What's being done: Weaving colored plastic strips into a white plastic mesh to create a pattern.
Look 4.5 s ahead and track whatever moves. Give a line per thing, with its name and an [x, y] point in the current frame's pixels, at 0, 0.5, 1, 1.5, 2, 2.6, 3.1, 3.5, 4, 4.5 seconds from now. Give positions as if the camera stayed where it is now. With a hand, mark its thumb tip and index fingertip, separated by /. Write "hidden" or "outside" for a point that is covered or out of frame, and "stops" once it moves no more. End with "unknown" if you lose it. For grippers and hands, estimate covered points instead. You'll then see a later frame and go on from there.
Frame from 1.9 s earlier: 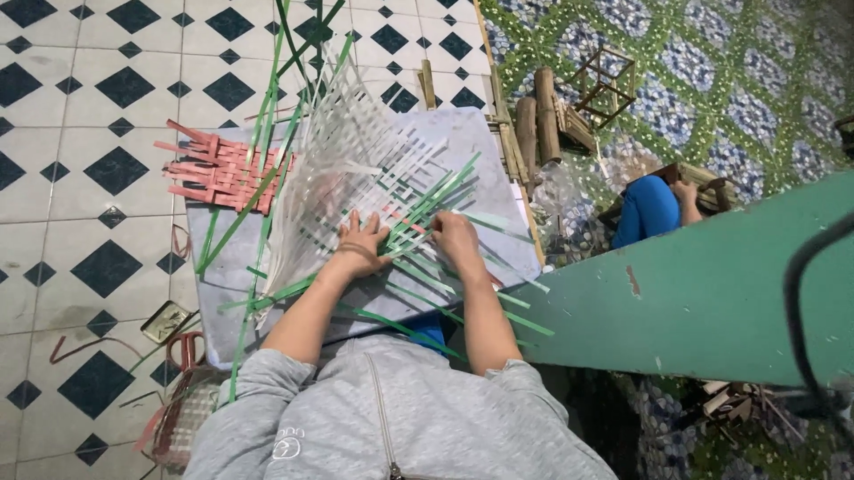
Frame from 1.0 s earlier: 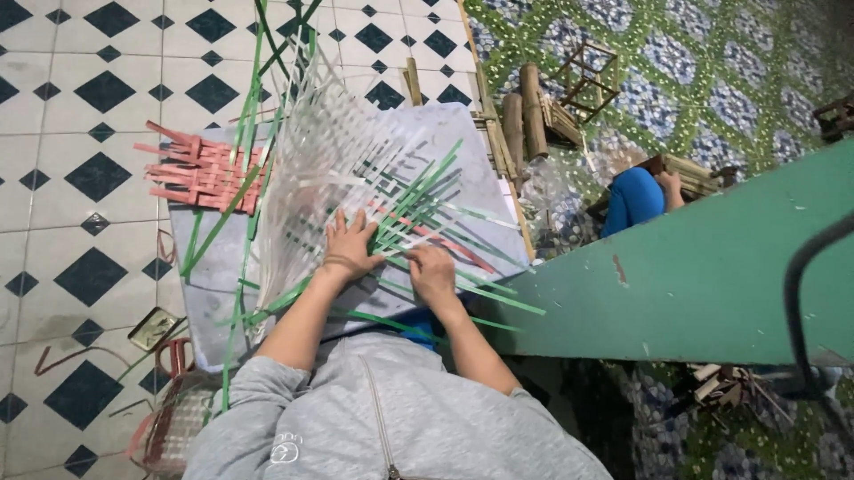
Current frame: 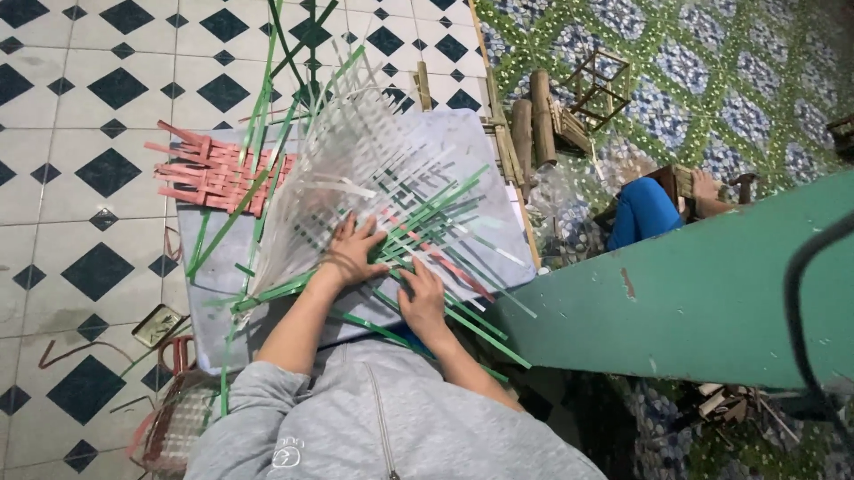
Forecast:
left hand: [388, 271]/[384, 236] [387, 269]/[384, 234] [391, 260]/[383, 231] [419, 248]/[405, 227] [415, 248]/[405, 228] [410, 249]/[407, 227] [404, 240]/[408, 226] [420, 243]/[409, 227] [420, 247]/[418, 240] [425, 254]/[424, 248]
right hand: [400, 289]/[399, 268] [393, 294]/[396, 263] [389, 290]/[392, 257] [394, 292]/[393, 266] [434, 269]/[431, 252] [431, 264]/[436, 246] [431, 263]/[438, 240] [433, 261]/[439, 230] [447, 263]/[451, 242] [467, 263]/[471, 256]

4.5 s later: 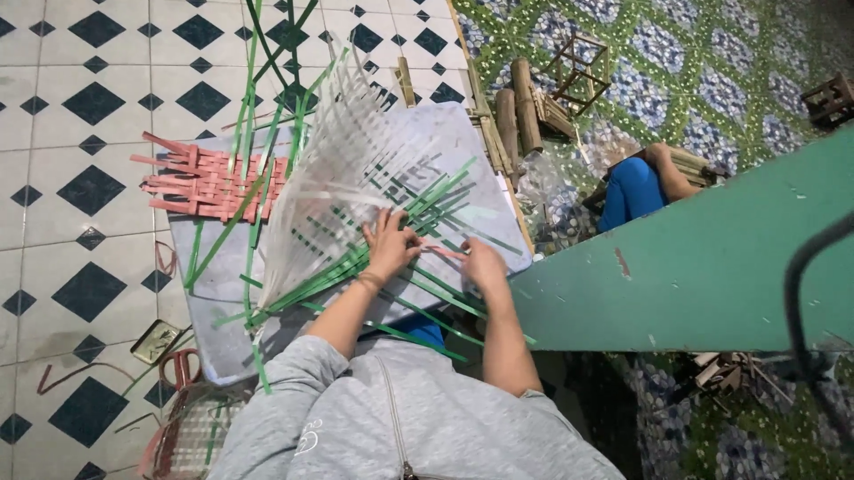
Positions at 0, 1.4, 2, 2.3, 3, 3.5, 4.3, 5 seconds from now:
pink plastic strip: [447, 252] [437, 235] [427, 230] [424, 217] [423, 221] [419, 223] [446, 235] [450, 244]
left hand: [419, 252]/[418, 246] [425, 251]/[419, 237] [427, 238]/[428, 234] [420, 234]/[424, 230] [421, 233]/[424, 229] [422, 229]/[425, 227] [422, 230]/[426, 225] [415, 241]/[423, 218]
right hand: [461, 258]/[465, 251] [452, 219]/[450, 226] [427, 237]/[443, 206] [438, 231]/[436, 227] [427, 241]/[427, 235] [431, 232]/[431, 236] [429, 240]/[435, 237] [424, 239]/[428, 235]

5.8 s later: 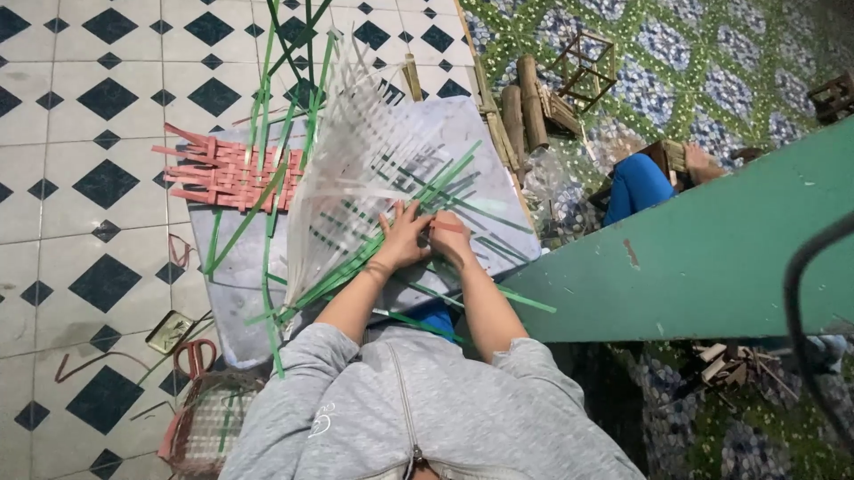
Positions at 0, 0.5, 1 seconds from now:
pink plastic strip: [447, 227] [459, 227] [460, 210]
left hand: [427, 252]/[431, 219] [429, 247]/[421, 203] [426, 230]/[417, 197]

